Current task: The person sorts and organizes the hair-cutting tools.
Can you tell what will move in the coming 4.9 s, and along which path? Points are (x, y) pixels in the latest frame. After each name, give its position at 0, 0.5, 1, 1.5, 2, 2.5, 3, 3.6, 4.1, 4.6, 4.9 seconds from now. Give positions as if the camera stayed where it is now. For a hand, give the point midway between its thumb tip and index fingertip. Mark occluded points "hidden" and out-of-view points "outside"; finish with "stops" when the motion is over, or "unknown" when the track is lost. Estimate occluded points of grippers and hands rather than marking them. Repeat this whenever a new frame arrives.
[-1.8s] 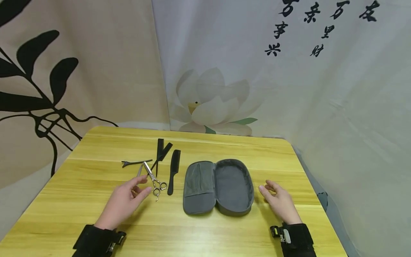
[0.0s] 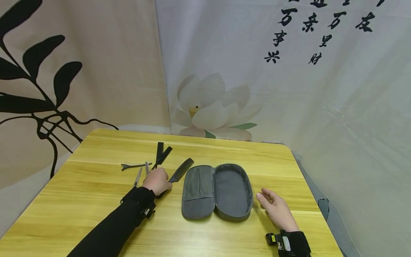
black wide-handled comb: (177, 176) (174, 175) (165, 168) (169, 173) (187, 178) (193, 184) (194, 189) (211, 177) (214, 176) (230, 171) (232, 175)
left hand: (165, 184) (167, 184) (165, 180) (178, 179) (199, 185) (206, 192) (207, 195) (185, 181) (191, 192) (189, 191) (188, 189)
right hand: (256, 190) (258, 191) (261, 188) (250, 182) (221, 193) (214, 204) (216, 203) (230, 189) (232, 187) (244, 182) (245, 184)

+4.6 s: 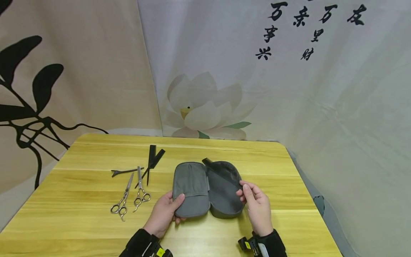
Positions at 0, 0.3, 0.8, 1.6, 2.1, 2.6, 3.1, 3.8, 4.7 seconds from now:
black wide-handled comb: (224, 173) (227, 177) (225, 182) (224, 185) stops
right hand: (239, 183) (240, 186) (230, 191) (232, 200) (230, 207) (228, 211) (225, 213) (225, 213) (226, 208)

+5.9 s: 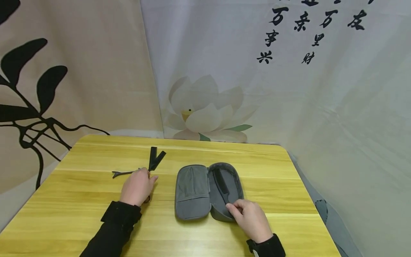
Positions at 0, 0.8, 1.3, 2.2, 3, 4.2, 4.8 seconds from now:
black tail comb: (152, 163) (151, 164) (150, 162) (164, 166) (182, 191) (199, 196) (210, 185)
left hand: (151, 177) (144, 174) (144, 175) (166, 182) (199, 206) (189, 198) (183, 199)
right hand: (226, 209) (227, 209) (227, 209) (227, 205) (210, 214) (215, 208) (223, 201)

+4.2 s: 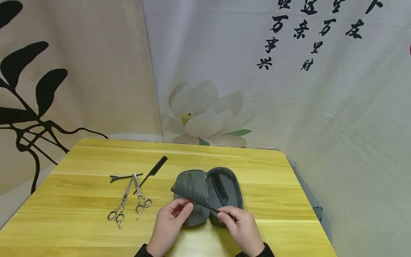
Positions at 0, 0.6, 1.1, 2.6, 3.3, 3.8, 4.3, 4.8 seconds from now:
black tail comb: (198, 201) (209, 190) (225, 190) (227, 195) stops
right hand: (215, 213) (222, 206) (235, 198) (217, 214) (220, 218) stops

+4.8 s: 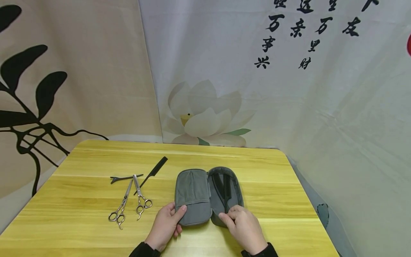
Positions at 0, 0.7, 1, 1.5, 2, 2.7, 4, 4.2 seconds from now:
black tail comb: (153, 173) (153, 173) (153, 173) (153, 173) (152, 173) (158, 176) (160, 186) (171, 190)
left hand: (184, 205) (183, 204) (182, 204) (158, 187) (148, 175) (151, 180) (166, 192) (177, 198)
right hand: (220, 220) (220, 220) (220, 220) (220, 219) (222, 214) (222, 215) (223, 213) (222, 211)

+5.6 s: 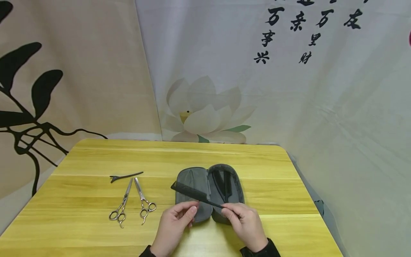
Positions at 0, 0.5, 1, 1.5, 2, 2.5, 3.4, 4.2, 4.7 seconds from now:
black tail comb: (200, 197) (210, 184) (227, 183) (227, 184) (222, 192) (220, 193) stops
left hand: (194, 205) (174, 196) (182, 202) stops
right hand: (219, 209) (226, 202) (240, 195) (241, 196) (225, 207) (223, 212) (222, 216) stops

